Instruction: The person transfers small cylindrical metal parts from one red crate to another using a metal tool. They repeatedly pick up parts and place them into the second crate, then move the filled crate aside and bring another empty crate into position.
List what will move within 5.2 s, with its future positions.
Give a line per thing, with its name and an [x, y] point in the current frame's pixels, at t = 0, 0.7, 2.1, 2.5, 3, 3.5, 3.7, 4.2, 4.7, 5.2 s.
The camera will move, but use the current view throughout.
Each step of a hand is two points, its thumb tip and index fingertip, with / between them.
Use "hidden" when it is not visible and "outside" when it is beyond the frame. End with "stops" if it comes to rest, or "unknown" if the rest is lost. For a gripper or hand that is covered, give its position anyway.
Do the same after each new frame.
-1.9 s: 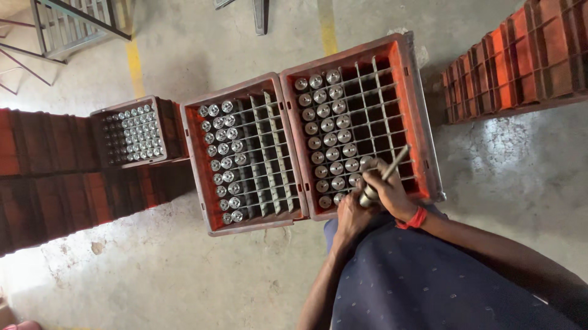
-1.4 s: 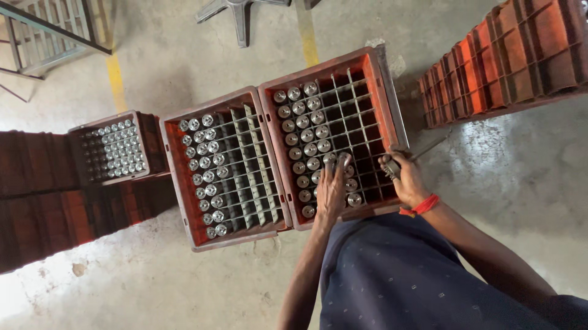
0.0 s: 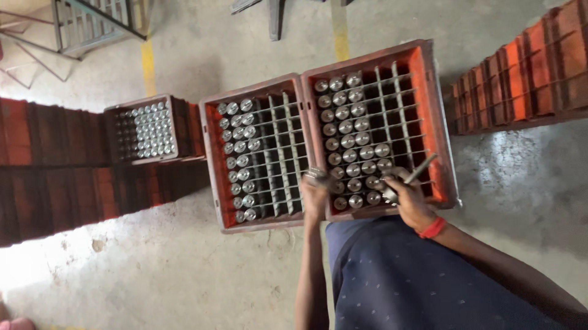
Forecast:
metal gauge tool with rod handle: [404, 182] [429, 165] [395, 179] [396, 184] [449, 164] [448, 185] [433, 190] [419, 185] [395, 181] [447, 156]
shiny steel cylinder: [315, 176] [386, 174] [380, 135] stops
shiny steel cylinder: [254, 144] [254, 144] [316, 182] [378, 205] [371, 129] [377, 120] stops
shiny steel cylinder: [250, 132] [250, 132] [250, 132] [250, 132] [250, 132] [250, 132] [250, 132] [263, 161] [376, 200] [367, 123]
left hand: [333, 178]/[330, 179] [394, 187]/[385, 170] [332, 179]/[327, 180] [389, 213]/[384, 202] [373, 136]/[366, 117] [275, 137]/[264, 133] [262, 134]/[242, 125] [284, 160]/[273, 152] [386, 206]/[380, 196] [369, 130]/[358, 112]
right hand: [388, 179]/[387, 176] [417, 155]/[415, 150] [380, 177]/[378, 173] [376, 180]/[373, 178] [438, 151]/[434, 147] [438, 175]/[434, 169] [423, 180]/[421, 175] [409, 178]/[405, 176] [375, 177]/[373, 176] [436, 142]/[435, 139]

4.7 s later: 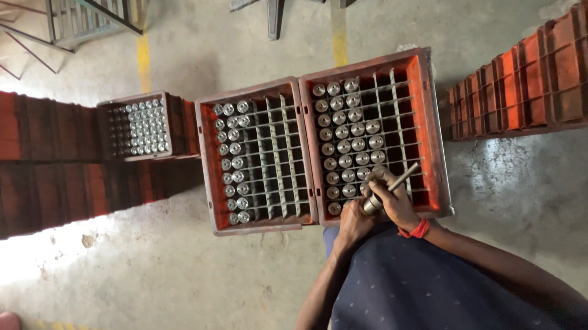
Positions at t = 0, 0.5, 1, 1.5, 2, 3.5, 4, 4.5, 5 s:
metal gauge tool with rod handle: [390, 188] [441, 164] [440, 192] [435, 208] [392, 178] [454, 195] [444, 224] [389, 186] [404, 184]
shiny steel cylinder: [370, 206] [364, 129] [371, 112] stops
shiny steel cylinder: [243, 120] [243, 120] [243, 120] [237, 132] [355, 201] [368, 97] stops
shiny steel cylinder: [243, 106] [243, 106] [243, 106] [243, 106] [243, 106] [243, 106] [244, 108] [345, 192] [383, 204]
left hand: [380, 211]/[374, 202] [365, 136]/[354, 117] [281, 128]/[270, 121] [257, 129]/[244, 126] [368, 204]/[363, 197] [293, 117]/[283, 112] [255, 112]/[240, 109] [352, 200]/[353, 190] [394, 216]/[388, 202]
right hand: [370, 184]/[368, 182] [431, 150]/[430, 147] [430, 179]/[425, 177] [425, 196]/[424, 191] [375, 175]/[374, 171] [445, 183]/[442, 177] [436, 213]/[434, 208] [373, 180]/[369, 178] [390, 191]/[385, 177]

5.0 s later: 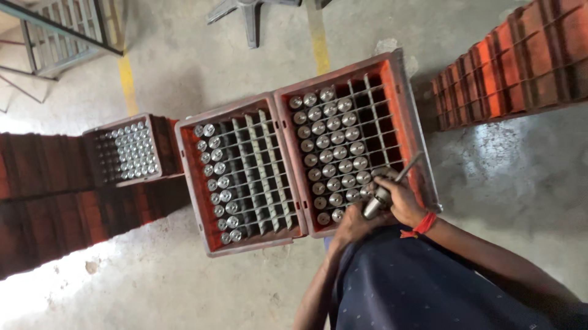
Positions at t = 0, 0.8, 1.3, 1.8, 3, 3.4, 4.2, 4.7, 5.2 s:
metal gauge tool with rod handle: [392, 184] [429, 190] [403, 187] [387, 195] [428, 180] [408, 183] [384, 191] [426, 174] [424, 191]
shiny steel cylinder: [372, 208] [341, 90] stops
shiny steel cylinder: [235, 236] [235, 236] [242, 229] [270, 221] [390, 204] stops
shiny steel cylinder: [232, 222] [232, 222] [232, 222] [232, 222] [232, 222] [237, 218] [368, 212] [380, 193] [391, 185]
left hand: [384, 218]/[378, 204] [314, 179]/[310, 174] [250, 224]/[238, 225] [292, 212]/[288, 212] [338, 217]/[339, 213] [248, 218]/[235, 212] [376, 218]/[369, 205] [388, 210]/[381, 185] [255, 206]/[246, 201]
right hand: [379, 192]/[373, 180] [422, 180]/[418, 175] [391, 181]/[387, 178] [372, 193]/[369, 192] [419, 172]/[417, 165] [396, 177]/[393, 173] [369, 186]/[367, 183] [416, 163]/[414, 159] [410, 182]/[408, 179]

